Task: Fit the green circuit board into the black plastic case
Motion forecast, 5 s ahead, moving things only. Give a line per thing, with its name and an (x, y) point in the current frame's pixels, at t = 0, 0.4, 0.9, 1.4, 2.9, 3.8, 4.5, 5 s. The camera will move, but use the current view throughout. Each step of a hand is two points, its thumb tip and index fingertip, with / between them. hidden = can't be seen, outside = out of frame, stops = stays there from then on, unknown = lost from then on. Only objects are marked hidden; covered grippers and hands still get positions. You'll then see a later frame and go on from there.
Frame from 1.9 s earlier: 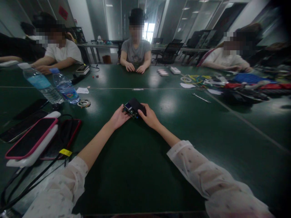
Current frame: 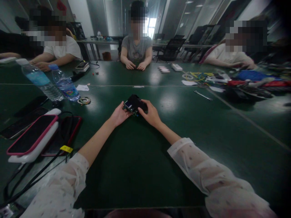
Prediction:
green circuit board with small screen: (130, 108) (130, 108) (132, 109) (132, 110) (128, 114) (133, 117) stops
black plastic case: (138, 104) (138, 104) (139, 104) (145, 101) (143, 101) (143, 102) (142, 102) (140, 105)
left hand: (124, 102)/(129, 102) (124, 102)/(129, 102) (126, 102)/(130, 102) (125, 102)/(130, 103) (125, 101)/(129, 104) (131, 105)/(132, 104) stops
right hand: (140, 109)/(141, 101) (140, 108)/(140, 101) (143, 104)/(141, 103) (150, 101)/(149, 99) (147, 102)/(147, 99) (147, 102)/(146, 100) (146, 103)/(145, 100) (143, 105)/(143, 102)

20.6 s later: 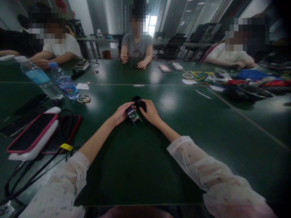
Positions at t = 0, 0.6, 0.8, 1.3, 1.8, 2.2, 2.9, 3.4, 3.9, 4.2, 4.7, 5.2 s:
green circuit board with small screen: (133, 114) (134, 115) (134, 115) (133, 115) (133, 115) (133, 116) (131, 115) (129, 112) (128, 110) stops
black plastic case: (139, 103) (139, 103) (139, 103) (139, 103) (139, 103) (147, 98) (134, 104) (130, 107) (133, 104) (134, 104) (135, 104) (133, 105)
left hand: (130, 104)/(134, 103) (131, 104)/(134, 103) (131, 104)/(134, 103) (130, 104)/(134, 103) (130, 104)/(134, 103) (130, 103)/(134, 102) (127, 103)/(131, 104) (126, 102)/(131, 103) (123, 100)/(130, 102) (122, 99)/(129, 101) stops
right hand: (141, 108)/(141, 100) (141, 108)/(141, 100) (141, 108)/(141, 100) (141, 108)/(141, 100) (141, 108)/(141, 101) (148, 102)/(150, 94) (138, 112)/(139, 100) (133, 116)/(132, 104) (136, 112)/(136, 101) stops

